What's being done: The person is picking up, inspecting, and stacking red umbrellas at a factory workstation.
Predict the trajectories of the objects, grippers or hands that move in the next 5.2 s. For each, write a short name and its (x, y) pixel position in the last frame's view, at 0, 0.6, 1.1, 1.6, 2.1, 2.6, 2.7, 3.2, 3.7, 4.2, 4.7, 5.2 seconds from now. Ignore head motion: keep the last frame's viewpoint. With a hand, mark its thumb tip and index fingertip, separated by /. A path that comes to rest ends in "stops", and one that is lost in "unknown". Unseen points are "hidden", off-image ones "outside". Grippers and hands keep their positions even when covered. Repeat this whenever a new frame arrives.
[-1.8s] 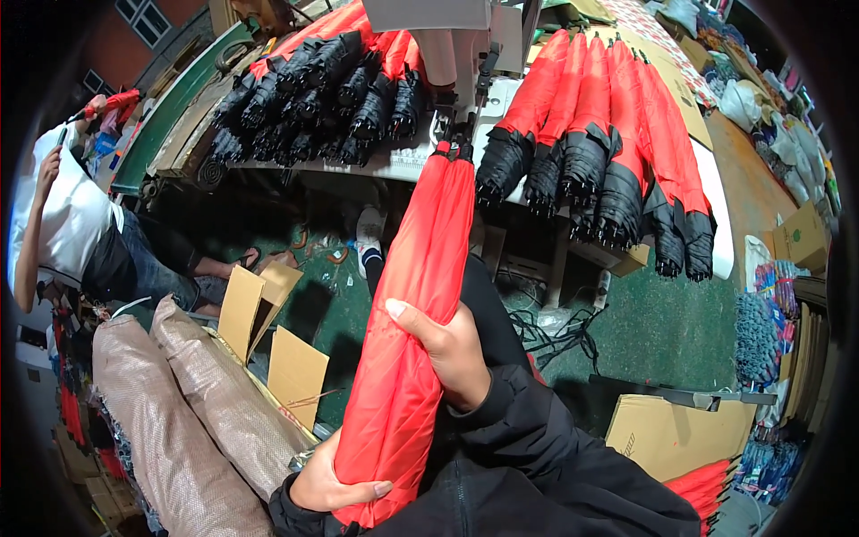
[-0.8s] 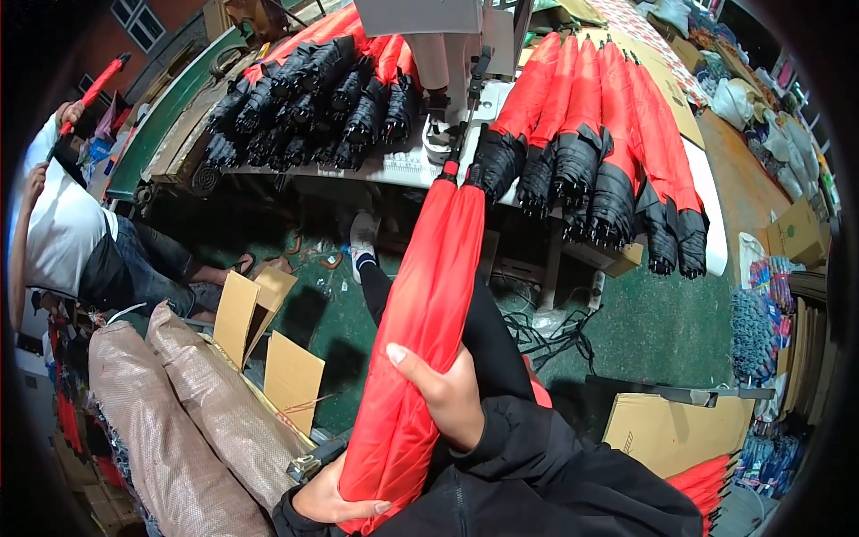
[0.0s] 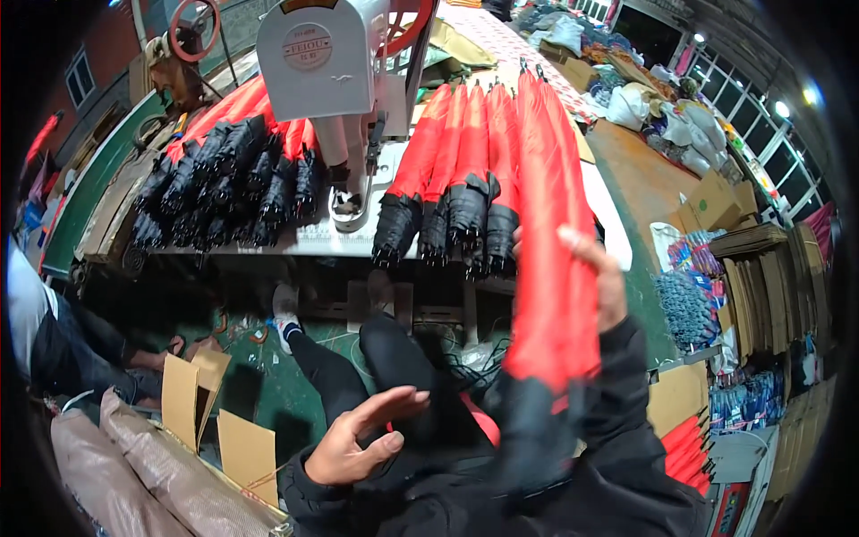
pair of red and black folded umbrellas: (553, 289) (555, 179) (555, 192) stops
pair of red and black folded umbrellas: hidden hidden hidden hidden hidden (642, 485) (644, 479) (644, 464) (645, 457) (653, 435) (704, 298) (328, 210)
left hand: (405, 440)/(410, 389) (383, 404)/(394, 399) (369, 402)/(375, 396) (367, 398)/(374, 394) (359, 392)/(364, 388) (365, 382)/(372, 379) (366, 382)/(371, 378) (361, 382)/(368, 378) (362, 383)/(369, 379) (361, 382)/(367, 376) (442, 352)/(455, 340) (418, 390)/(366, 335)
right hand: (565, 239)/(541, 233) (556, 172)/(569, 153) (649, 270)/(654, 262) (615, 264)/(626, 255) (642, 320)/(652, 311) (631, 483)/(631, 512) (628, 473)/(630, 500) (609, 469)/(644, 487) (612, 464)/(647, 481) (649, 425)/(639, 431) (605, 378)/(661, 352) (389, 443)/(417, 352)

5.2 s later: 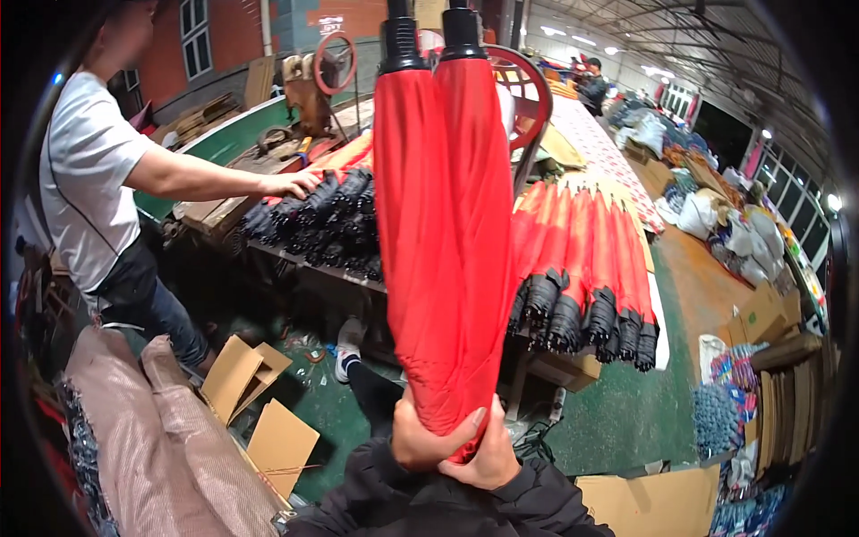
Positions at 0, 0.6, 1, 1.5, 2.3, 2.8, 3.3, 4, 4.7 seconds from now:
pair of red and black folded umbrellas: (446, 268) (422, 323) (425, 329) (442, 330) (414, 321) (310, 318) (387, 428) (409, 403) (409, 404)
left hand: (478, 414)/(450, 366) (430, 445)/(418, 400) (431, 446)/(426, 402) (442, 449)/(440, 415) (434, 479)/(406, 426) (350, 478)/(313, 419) outside/(358, 517) (395, 524)/(377, 467) (397, 522)/(377, 467)
right hand: (435, 458)/(482, 389) (443, 347)/(409, 334) (447, 348)/(412, 342) (467, 335)/(433, 331) (392, 431)/(401, 380) (301, 415)/(300, 367) (370, 434)/(366, 421) (407, 365)/(399, 360) (407, 367)/(398, 363)

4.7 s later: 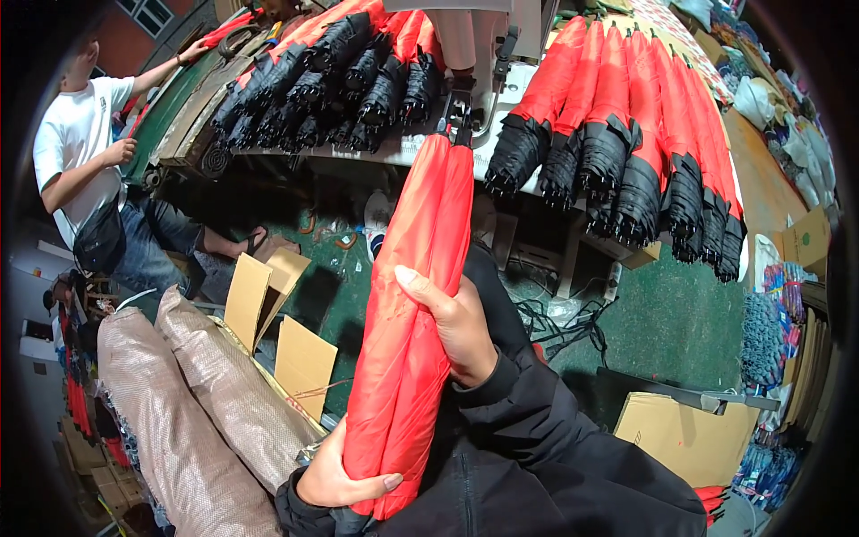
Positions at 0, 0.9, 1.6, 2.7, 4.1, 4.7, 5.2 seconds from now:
pair of red and black folded umbrellas: (416, 325) (428, 329) (435, 351) (617, 101) (580, 84) (577, 101) (577, 95)
left hand: (403, 483)/(386, 405) (407, 487)/(396, 412) (403, 506)/(403, 437) (456, 364)/(478, 347) (458, 344)/(474, 334) (456, 343)/(471, 333) (477, 325)/(483, 294)
right hand: (407, 274)/(398, 265) (419, 284)/(416, 267) (418, 342)/(432, 304) (641, 47)/(637, 49) (532, 113)/(536, 87) (533, 190)/(538, 140) (648, 189)/(673, 156)

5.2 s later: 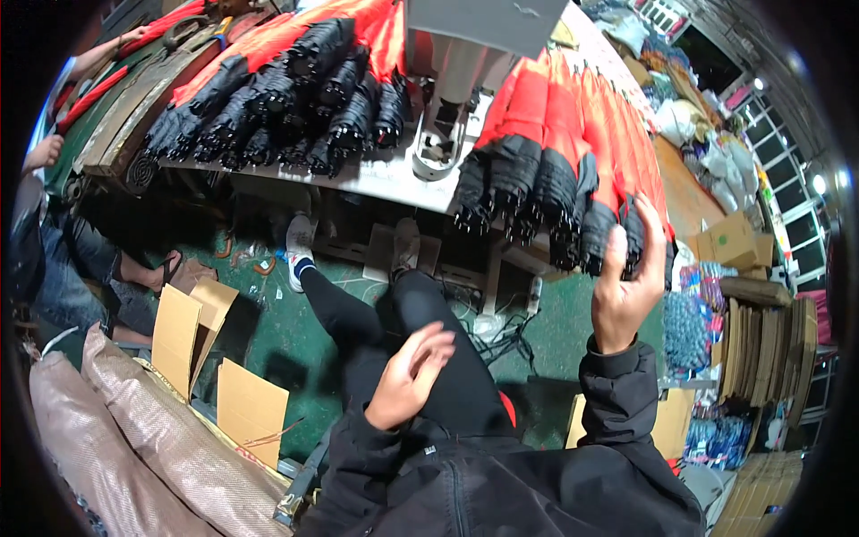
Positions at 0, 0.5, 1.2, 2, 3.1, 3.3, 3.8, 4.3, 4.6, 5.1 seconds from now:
pair of red and black folded umbrellas: hidden hidden hidden hidden (623, 492) (623, 486) (624, 461) (623, 456) (622, 450) (703, 409)
left hand: (439, 357)/(440, 325) (496, 242)/(442, 219) (482, 259)/(457, 216) (371, 335)/(376, 328) (373, 318)/(377, 312) (363, 314)/(370, 310) (364, 313)/(369, 307) (366, 315)/(372, 308) (367, 312)/(372, 305) (430, 339)/(439, 332)
right hand: (615, 231)/(637, 202) (563, 248)/(598, 235) (571, 247)/(610, 235) (657, 284)/(679, 284) (618, 485)/(618, 507) (607, 465)/(608, 490) (612, 451)/(613, 470) (601, 441)/(599, 456) (611, 441)/(603, 450) (686, 405)/(700, 398)

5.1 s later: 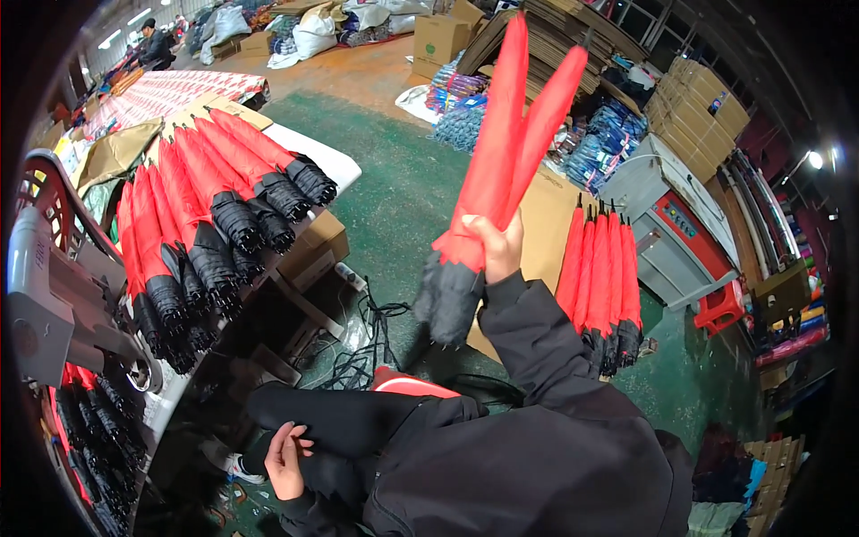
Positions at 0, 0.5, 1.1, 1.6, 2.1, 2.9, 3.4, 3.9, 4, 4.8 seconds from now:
pair of red and black folded umbrellas: (494, 195) (164, 497) (169, 536) (175, 484) (174, 458) (182, 458) (147, 489) outside outside (254, 497)
left hand: (283, 438)/(286, 424) (322, 510)/(212, 475) (270, 528)/(225, 529) (302, 493)/(258, 483) (316, 493)/(279, 470) (313, 485)/(282, 468) (303, 508)/(254, 516) outside outside outside/(324, 535)
right hand: (469, 220)/(482, 191) (321, 480)/(252, 413) (250, 511)/(213, 491) (214, 505)/(208, 499) (220, 486)/(220, 488) (259, 513)/(238, 504) outside outside outside (210, 482)/(214, 481)

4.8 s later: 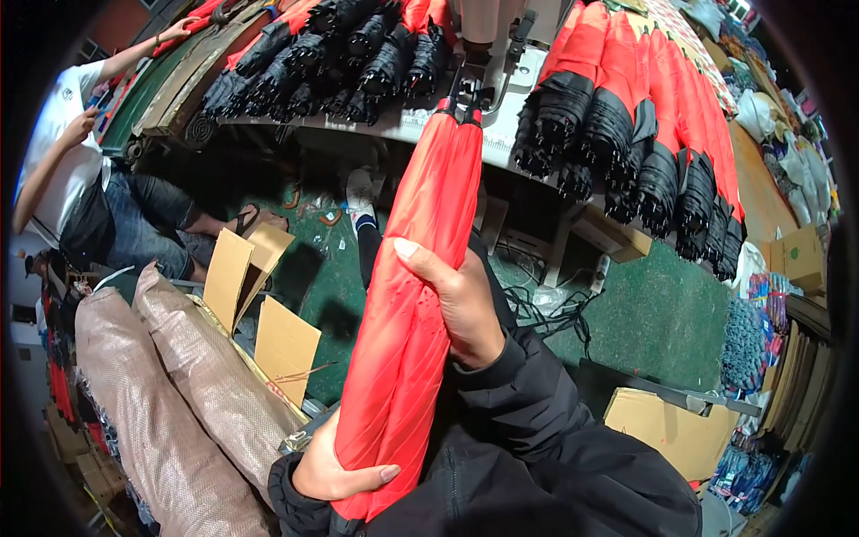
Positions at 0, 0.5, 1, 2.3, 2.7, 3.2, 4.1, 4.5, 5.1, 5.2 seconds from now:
pair of red and black folded umbrellas: (413, 309) (410, 307) (413, 320) (453, 329) (588, 278) (685, 127) (631, 70) (617, 74) (625, 87) (624, 86)
left hand: (399, 474)/(384, 392) (393, 472)/(376, 392) (392, 481)/(380, 402) (395, 493)/(396, 426) (485, 429)/(468, 343) (458, 367)/(475, 343) (452, 345)/(468, 335) (432, 336)/(449, 328) (443, 334)/(459, 328) (445, 336)/(460, 329)
right hand: (409, 245)/(402, 241) (406, 238)/(395, 231) (405, 258)/(400, 244) (431, 344)/(444, 298) (505, 370)/(527, 305) (708, 64)/(694, 65) (594, 71)/(626, 49) (603, 103)/(634, 91) (631, 159)/(634, 143) (650, 158)/(649, 142)

